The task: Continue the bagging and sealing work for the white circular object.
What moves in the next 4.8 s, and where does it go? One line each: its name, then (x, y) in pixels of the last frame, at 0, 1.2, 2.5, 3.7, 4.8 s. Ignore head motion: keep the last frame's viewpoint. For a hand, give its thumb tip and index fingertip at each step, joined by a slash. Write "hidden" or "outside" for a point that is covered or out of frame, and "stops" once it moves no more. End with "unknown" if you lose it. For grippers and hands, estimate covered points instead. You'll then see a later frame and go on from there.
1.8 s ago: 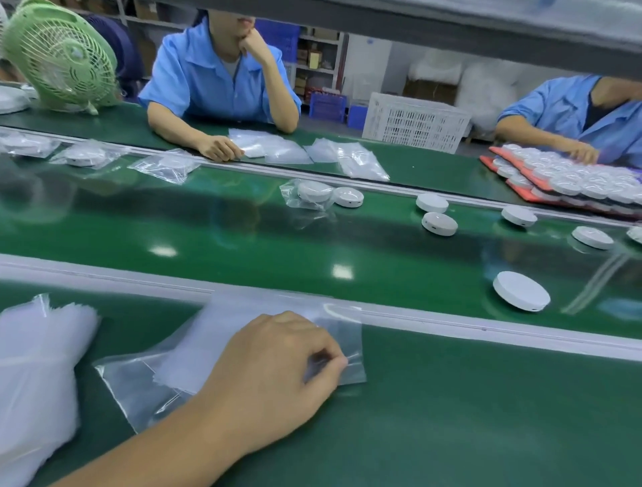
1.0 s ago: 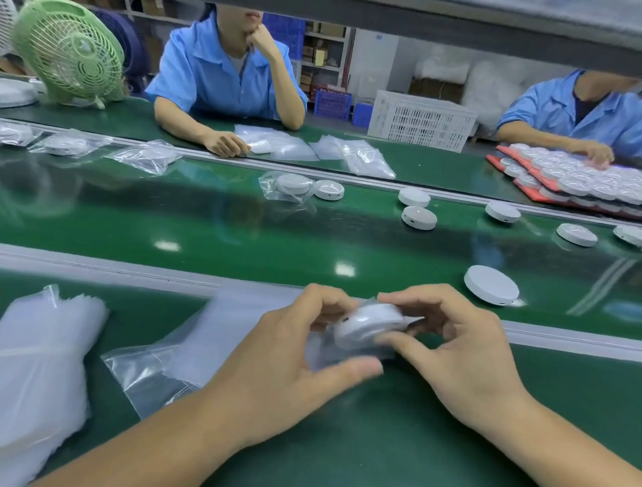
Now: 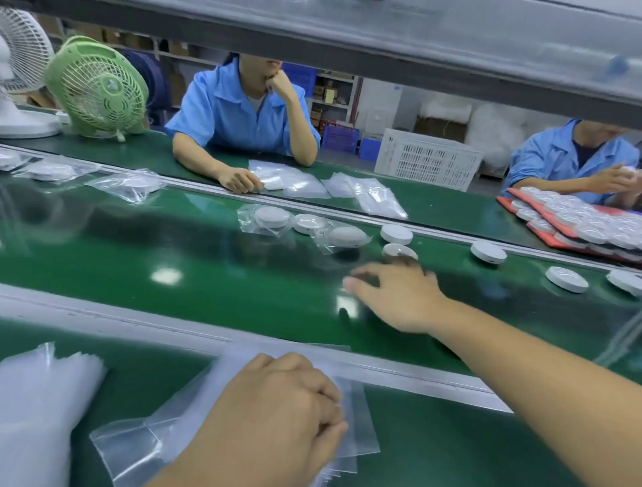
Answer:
white round plastic disc: hidden (364, 398) (382, 241) (334, 240) (334, 240)
clear plastic bag: (336, 397) (330, 406) (371, 237) (331, 244) (331, 244)
left hand: (347, 459)/(335, 455) (322, 366)/(322, 371) (343, 410)/(331, 411) (373, 460)/(351, 358) (370, 455)/(366, 378)
right hand: (345, 276)/(353, 272) (371, 378)/(348, 369) (387, 227)/(376, 224) (334, 429)/(348, 357) (474, 341)/(480, 312)

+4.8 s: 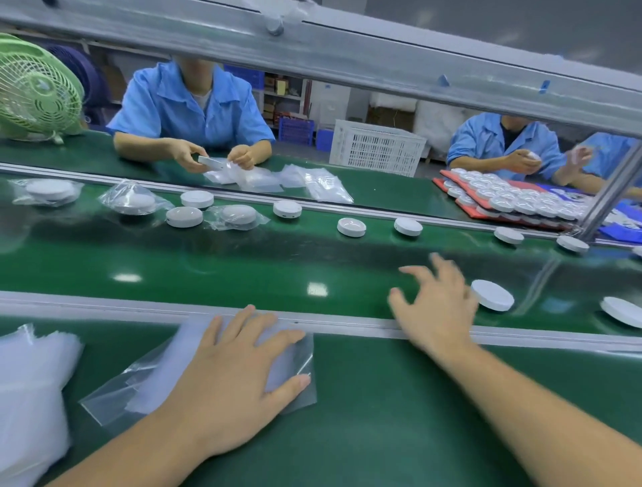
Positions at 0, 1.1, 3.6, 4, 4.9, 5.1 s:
white round plastic disc: (492, 295) (312, 339) (297, 219) stops
white round plastic disc: (624, 311) (624, 311) (624, 311) (624, 311) (339, 338) (328, 345)
clear plastic bag: (291, 367) (294, 359) (298, 219) stops
clear plastic bag: hidden hidden hidden (279, 357) (285, 331) (307, 356)
left hand: (308, 373)/(307, 325) (309, 335)/(319, 323) (285, 312)/(269, 338) (278, 319)/(249, 360) (294, 337)/(303, 338) (336, 384)/(342, 344)
right hand: (395, 292)/(401, 270) (345, 347)/(343, 333) (296, 323)/(284, 307) (344, 329)/(338, 321) (365, 360)/(347, 337) (340, 372)/(341, 347)

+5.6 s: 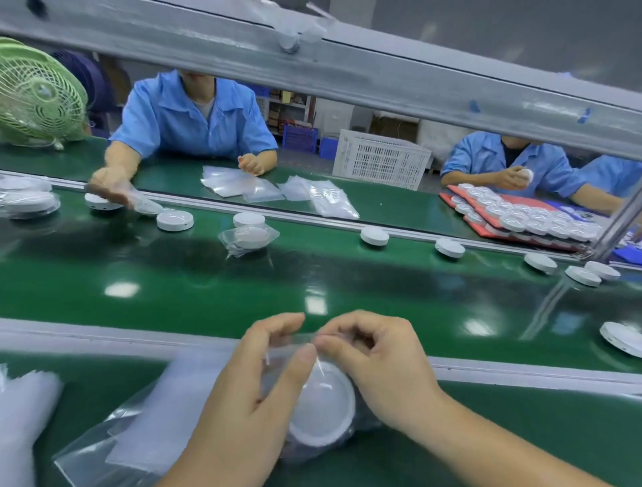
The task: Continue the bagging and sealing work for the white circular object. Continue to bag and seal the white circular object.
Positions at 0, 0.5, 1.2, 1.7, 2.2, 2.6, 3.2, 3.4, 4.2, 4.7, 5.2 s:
white round plastic disc: (321, 404) (303, 243) (104, 258) stops
white round plastic disc: (624, 338) (624, 338) (624, 338) (624, 338) (624, 338) (624, 338) (624, 338) (624, 338) (311, 432) outside (316, 307)
clear plastic bag: (321, 397) (306, 244) (103, 261) stops
clear plastic bag: hidden hidden hidden hidden hidden hidden hidden (258, 422) (241, 426) (240, 477) (313, 299)
stack of clear plastic bags: (181, 417) (181, 417) (195, 415) (211, 421) (210, 423) (211, 427) (192, 423) (200, 424) (201, 416) stops
left hand: (307, 350)/(306, 319) (301, 421)/(291, 408) (307, 418)/(287, 344) outside/(265, 371) outside/(245, 362) (265, 453)/(250, 365) (274, 453)/(276, 370) (274, 452)/(280, 377) (255, 404)/(265, 409) (311, 460)/(309, 381) (270, 413)/(272, 388)
right hand: (312, 340)/(313, 337) (295, 266)/(291, 262) (319, 383)/(312, 365) (293, 414)/(279, 391) (279, 453)/(269, 390) (266, 472)/(258, 441) outside/(246, 411) (283, 430)/(282, 381) (347, 410)/(326, 391) (309, 453)/(310, 407) (336, 277)/(335, 278)

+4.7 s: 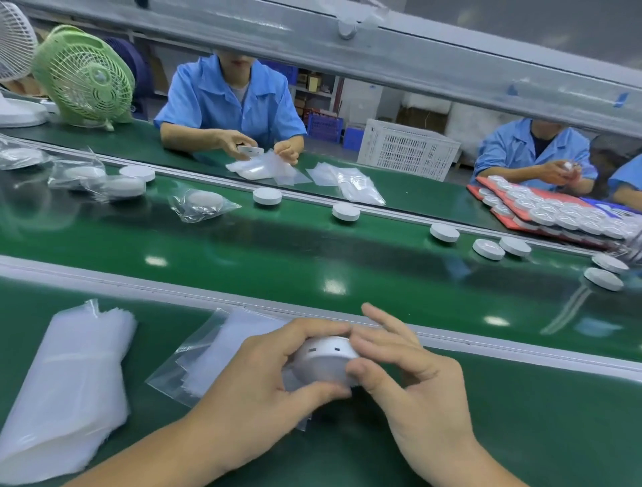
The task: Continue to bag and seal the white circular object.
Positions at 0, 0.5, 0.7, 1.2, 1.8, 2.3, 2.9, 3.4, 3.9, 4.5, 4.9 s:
white round plastic disc: (326, 359) (358, 250) (364, 204) (214, 202) stops
clear plastic bag: (311, 367) (354, 250) (362, 204) (212, 205) stops
left hand: (350, 387)/(349, 326) (312, 355)/(312, 337) (314, 389)/(308, 391) (314, 385)/(315, 378) (316, 377)/(320, 367) stops
right hand: (353, 375)/(351, 344) (369, 250)/(368, 249) (378, 222)/(369, 228) (335, 279)/(327, 289) (338, 326)/(360, 362) (335, 331)/(362, 355) (332, 337)/(353, 353) (330, 339)/(350, 355) (330, 342)/(355, 359) (330, 343)/(359, 365) (327, 344)/(358, 365)

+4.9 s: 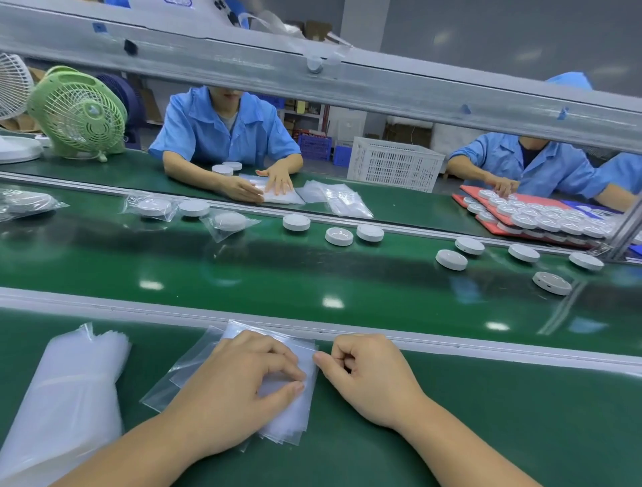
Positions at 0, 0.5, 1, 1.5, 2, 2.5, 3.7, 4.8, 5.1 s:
white round plastic disc: (552, 283) (552, 283) (552, 283) (552, 283) (552, 283) (552, 283) (552, 283) (352, 293) (308, 350)
clear plastic bag: (279, 376) (279, 376) (279, 376) (279, 376) (279, 376) (279, 376) (279, 376) (285, 357) (276, 361)
left hand: (305, 384)/(308, 376) (305, 385)/(308, 377) (305, 384)/(307, 378) (305, 385)/(307, 379) (305, 387)/(310, 379) (306, 387)/(309, 377) (307, 386)/(309, 377) (298, 368)/(302, 370) (292, 355)/(300, 357)
right hand: (318, 354)/(349, 373) (317, 355)/(345, 373) (318, 355)/(345, 373) (317, 357)/(338, 372) (315, 361)/(336, 372) (316, 358)/(331, 371) (324, 332)/(336, 344) (372, 294)/(363, 282) (356, 350)/(330, 334)

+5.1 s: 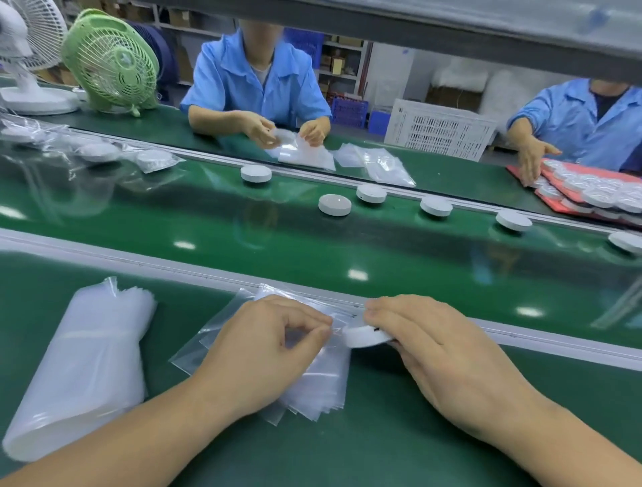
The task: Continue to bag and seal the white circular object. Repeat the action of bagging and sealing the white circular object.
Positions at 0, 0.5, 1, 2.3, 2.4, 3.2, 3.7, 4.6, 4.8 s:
white round plastic disc: (366, 334) (350, 343) (358, 310) (418, 238) (416, 216) (387, 199) stops
white round plastic disc: hidden hidden hidden (617, 306) (617, 306) (617, 306) (617, 306) (526, 301) (530, 293)
clear plastic bag: (311, 336) (319, 346) (353, 328) (413, 240) (410, 215) (386, 199) stops
left hand: (328, 329)/(336, 333) (344, 334)/(354, 328) (361, 324)/(358, 292) (355, 379)/(347, 364) (352, 388)/(344, 374) (338, 348)/(337, 354) (348, 358)/(343, 358) (338, 349)/(341, 356) (342, 350)/(343, 353)
right hand: (403, 331)/(372, 310) (387, 340)/(365, 320) (375, 350)/(372, 331) (449, 219)/(428, 237) (431, 206)/(417, 215) (352, 365)/(345, 357) (354, 360)/(350, 357) (511, 307)/(530, 290) (529, 297)/(536, 280)

